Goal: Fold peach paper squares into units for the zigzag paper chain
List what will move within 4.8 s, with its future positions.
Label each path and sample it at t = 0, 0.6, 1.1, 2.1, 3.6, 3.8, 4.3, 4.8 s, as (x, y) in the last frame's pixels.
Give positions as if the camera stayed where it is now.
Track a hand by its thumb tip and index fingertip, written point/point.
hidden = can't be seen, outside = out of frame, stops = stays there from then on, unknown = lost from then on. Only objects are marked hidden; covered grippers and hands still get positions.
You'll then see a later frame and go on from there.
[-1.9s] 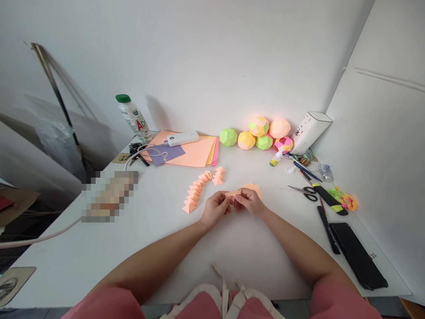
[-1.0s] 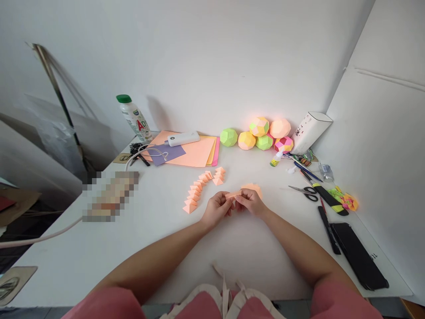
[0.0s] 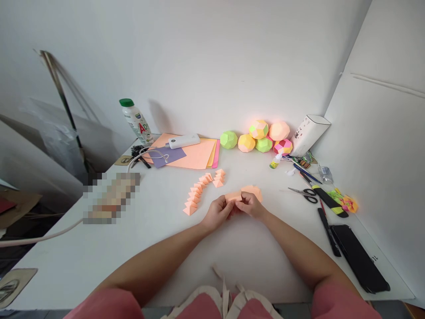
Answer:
left hand: (235, 200)/(233, 206) (232, 199)/(230, 205) (234, 202)/(231, 207) (230, 196)/(224, 199) (229, 199)/(231, 195) (230, 198)/(234, 200) (229, 195)/(226, 191) (230, 199)/(233, 191)
right hand: (235, 204)/(234, 205) (242, 198)/(244, 200) (236, 201)/(236, 205) (237, 198)/(237, 204) (238, 198)/(235, 194) (237, 196)/(235, 198) (236, 199)/(240, 199) (235, 202)/(232, 201)

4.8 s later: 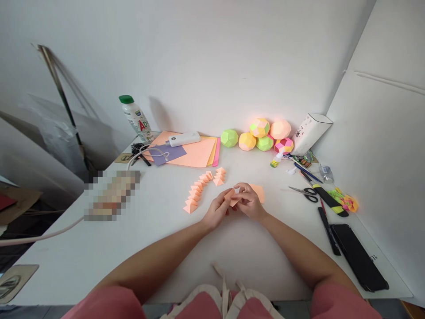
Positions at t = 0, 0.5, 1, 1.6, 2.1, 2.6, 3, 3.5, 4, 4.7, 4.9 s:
left hand: (231, 197)/(234, 190) (226, 198)/(227, 189) (227, 196)/(229, 190) (227, 191)/(228, 197) (225, 190)/(229, 196) (227, 191)/(231, 198) (232, 194)/(231, 192) (232, 196)/(233, 197) (234, 198)/(233, 199) stops
right hand: (236, 200)/(232, 200) (234, 202)/(228, 202) (234, 203)/(228, 192) (233, 206)/(228, 199) (229, 211)/(227, 198) (232, 206)/(230, 206) (235, 198)/(232, 199) stops

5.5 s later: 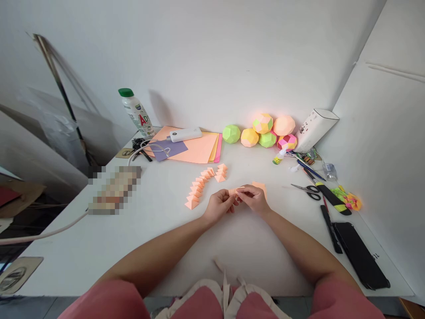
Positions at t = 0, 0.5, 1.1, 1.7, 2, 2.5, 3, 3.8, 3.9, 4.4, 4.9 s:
left hand: (237, 194)/(233, 201) (237, 195)/(233, 202) (236, 194)/(232, 202) (236, 195)/(233, 201) (236, 199)/(233, 202) (236, 200)/(234, 202) (234, 196)/(231, 202) (234, 192)/(228, 194) (233, 192)/(228, 193) (235, 195)/(237, 191) (235, 195)/(230, 195)
right hand: (239, 194)/(237, 194) (239, 194)/(238, 187) (238, 194)/(237, 187) (238, 193)/(238, 192) (238, 195)/(238, 192) (239, 199)/(236, 188) (241, 193)/(239, 183) (242, 189)/(248, 190) (240, 191)/(242, 190) (241, 191)/(238, 190) (238, 196)/(242, 200)

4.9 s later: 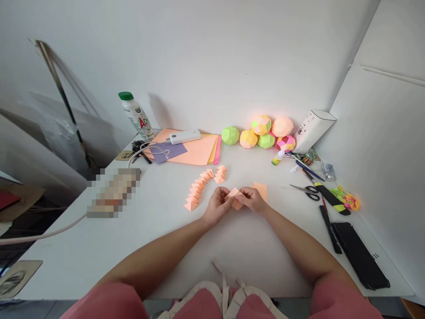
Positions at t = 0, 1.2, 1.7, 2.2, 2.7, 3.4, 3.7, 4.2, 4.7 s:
left hand: (234, 196)/(229, 196) (234, 197)/(238, 188) (231, 195)/(236, 189) (236, 197)/(240, 191) (236, 197)/(242, 193) (237, 198)/(242, 193) (237, 198)/(241, 194) (237, 199)/(242, 195) (234, 194)/(235, 194)
right hand: (237, 197)/(241, 200) (238, 194)/(240, 197) (237, 197)/(241, 200) (239, 194)/(239, 196) (239, 194)/(239, 192) stops

